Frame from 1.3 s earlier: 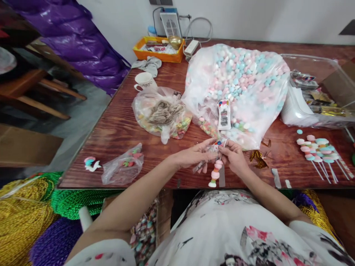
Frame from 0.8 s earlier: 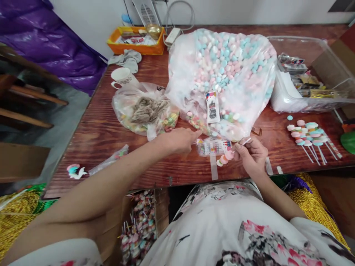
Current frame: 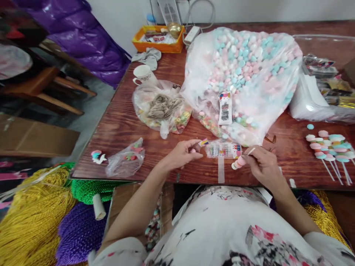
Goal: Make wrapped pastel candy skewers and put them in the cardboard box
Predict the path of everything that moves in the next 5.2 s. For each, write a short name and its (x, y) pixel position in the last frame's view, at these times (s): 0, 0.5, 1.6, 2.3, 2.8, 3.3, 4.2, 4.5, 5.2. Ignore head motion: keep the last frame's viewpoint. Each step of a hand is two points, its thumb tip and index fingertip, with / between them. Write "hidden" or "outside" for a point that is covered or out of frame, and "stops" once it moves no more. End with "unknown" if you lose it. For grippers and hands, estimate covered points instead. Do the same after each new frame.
pink and white candy skewer: (241, 160) (245, 157) (258, 157) (256, 164) (246, 166) (252, 164) (250, 160) stops
clear printed candy wrapper: (199, 145) (202, 140) hidden (227, 146) (221, 146) (222, 139) (217, 157) (223, 168) (221, 164)
left hand: (203, 156)/(204, 150) (205, 154)/(206, 152) (216, 136)/(218, 140) (227, 160)/(230, 152) (204, 145)/(200, 152) (217, 133)/(211, 137) (207, 164)/(205, 170) (213, 169)/(216, 166) (217, 170)/(215, 176)
right hand: (246, 157)/(244, 162) (257, 156)/(256, 157) (259, 151)/(260, 146) (234, 148)/(231, 151) (233, 144)/(234, 148) (227, 146)/(229, 140) (217, 164)/(215, 170) (216, 173)/(218, 179) (227, 171)/(221, 169)

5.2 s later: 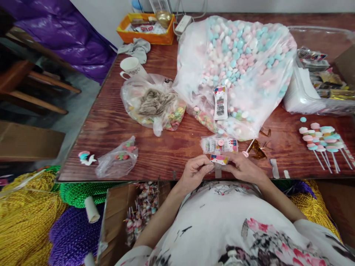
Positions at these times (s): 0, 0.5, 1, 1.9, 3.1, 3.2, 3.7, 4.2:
pink and white candy skewer: (245, 154) (245, 154) (245, 154) (245, 154) (245, 154) (245, 154) (245, 158) (199, 140)
clear printed candy wrapper: (217, 160) (223, 159) (217, 159) (219, 162) (220, 164) (221, 164) (208, 161) (207, 160)
left hand: (213, 166)/(212, 172) (221, 169)/(224, 171) (220, 165)/(217, 168) (220, 169)/(222, 169) (215, 166)/(206, 170) (215, 167)/(206, 170) (207, 166)/(201, 170) (205, 165)/(199, 168)
right hand: (224, 166)/(217, 164) (228, 162)/(227, 166) (227, 160)/(224, 149) (229, 161)/(223, 162) (257, 145)/(256, 147) (256, 147)/(257, 148) (252, 148)/(259, 135) (239, 139)/(242, 139)

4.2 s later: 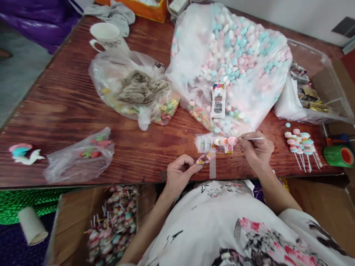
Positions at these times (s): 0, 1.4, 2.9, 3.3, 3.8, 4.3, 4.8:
pink and white candy skewer: (230, 141) (228, 142) (258, 173) (260, 165) (274, 164) (269, 172) (253, 172)
clear printed candy wrapper: (203, 160) (201, 160) (209, 163) (214, 162) (220, 169) (222, 171) (221, 167)
left hand: (201, 166)/(194, 169) (198, 166)/(192, 169) (206, 167)/(197, 172) (207, 170)/(201, 174) (211, 175)/(209, 179) (217, 178)/(213, 179) (221, 174)/(222, 163)
right hand: (241, 140)/(244, 140) (255, 138)/(260, 140) (271, 165)/(279, 166) (265, 155)/(272, 154) (266, 149)/(271, 148) (254, 165)/(259, 163) (247, 168)/(255, 167)

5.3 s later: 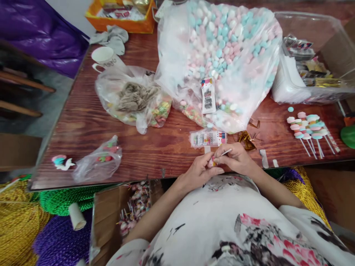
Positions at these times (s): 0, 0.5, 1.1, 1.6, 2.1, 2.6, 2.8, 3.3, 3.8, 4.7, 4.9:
pink and white candy skewer: (214, 160) (218, 158) (218, 162) (212, 141) (215, 156) (209, 165) (210, 172) (210, 166) (222, 159) (218, 159) (213, 159)
clear printed candy wrapper: (212, 163) (218, 159) (217, 165) (212, 141) (216, 158) (208, 167) (208, 174) (209, 167) (220, 160) (216, 162) (212, 162)
gold twist tie: hidden hidden hidden hidden hidden hidden hidden hidden hidden (250, 139) (216, 150)
left hand: (222, 169)/(220, 163) (220, 156)/(219, 163) (222, 155)/(217, 163) (210, 138)/(212, 143) (210, 147)/(216, 150) (215, 154)/(211, 161) (221, 162)/(215, 168) (221, 157)/(215, 166) (222, 161)/(220, 167) (223, 152)/(222, 157) (217, 153)/(215, 162)
right hand: (215, 160)/(217, 163) (220, 151)/(216, 156) (218, 140)/(225, 139) (211, 145)/(211, 146) (213, 145)/(209, 146) (220, 154)/(211, 156) (223, 160)/(223, 163) (227, 157)/(219, 153) (241, 151)/(237, 150) (254, 143)/(250, 143) (222, 154)/(214, 153)

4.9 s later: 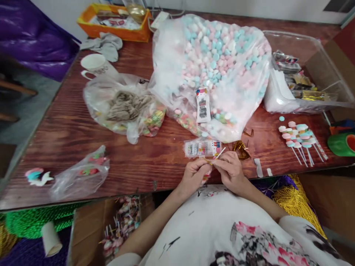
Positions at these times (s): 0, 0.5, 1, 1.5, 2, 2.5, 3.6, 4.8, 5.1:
pink and white candy skewer: (208, 171) (202, 170) (212, 174) (206, 205) (205, 200) (199, 204) (196, 206) (175, 168) (195, 148)
clear printed candy wrapper: (206, 174) (201, 173) (210, 176) (203, 206) (203, 201) (196, 204) (193, 206) (173, 170) (195, 149)
gold twist tie: (211, 162) (206, 162) (212, 165) (222, 205) (222, 201) (218, 209) (214, 207) hidden hidden
left hand: (212, 165)/(210, 174) (204, 166)/(202, 178) (216, 173)/(209, 184) (218, 206)/(218, 205) (216, 201)/(216, 202) (213, 208)/(211, 209) (210, 208)/(210, 211) (199, 163)/(214, 143) (198, 170)/(203, 165)
right hand: (217, 165)/(209, 165) (212, 168)/(213, 166) (216, 173)/(218, 175) (222, 200)/(219, 204) (222, 197)/(216, 198) (222, 205)/(214, 207) (217, 202)/(213, 205) (196, 150)/(195, 156) (200, 141)/(197, 147)

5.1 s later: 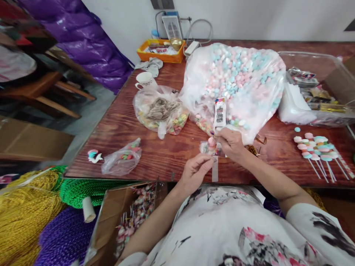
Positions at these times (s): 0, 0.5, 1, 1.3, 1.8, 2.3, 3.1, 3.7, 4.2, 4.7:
pink and white candy skewer: (212, 143) (201, 135) (202, 165) (194, 159) (187, 172) hidden hidden hidden hidden hidden
clear printed candy wrapper: (212, 144) (200, 133) (202, 168) (193, 160) (187, 172) hidden hidden hidden hidden hidden
gold twist tie: hidden (209, 153) (200, 148) (195, 150) hidden hidden hidden hidden hidden hidden
clear printed candy wrapper: (214, 149) (214, 149) (214, 149) (214, 149) (214, 149) (214, 149) (214, 149) (214, 149) (218, 143) (222, 144)
left hand: (213, 161)/(217, 159) (190, 144)/(201, 138) (188, 154)/(191, 146) (197, 161)/(200, 152) (178, 176)/(186, 170) (156, 196)/(157, 195) (217, 149)/(222, 147) (218, 147)/(219, 147) (218, 150)/(219, 150) (218, 146)/(216, 149)
right hand: (217, 138)/(214, 143) (213, 152)/(212, 156) (204, 150)/(202, 154) (198, 154)/(197, 158) (188, 174)/(190, 173) (237, 146)/(239, 144) (303, 159)/(298, 156) (325, 152)/(323, 152) (326, 136)/(319, 143) (336, 151)/(333, 154)

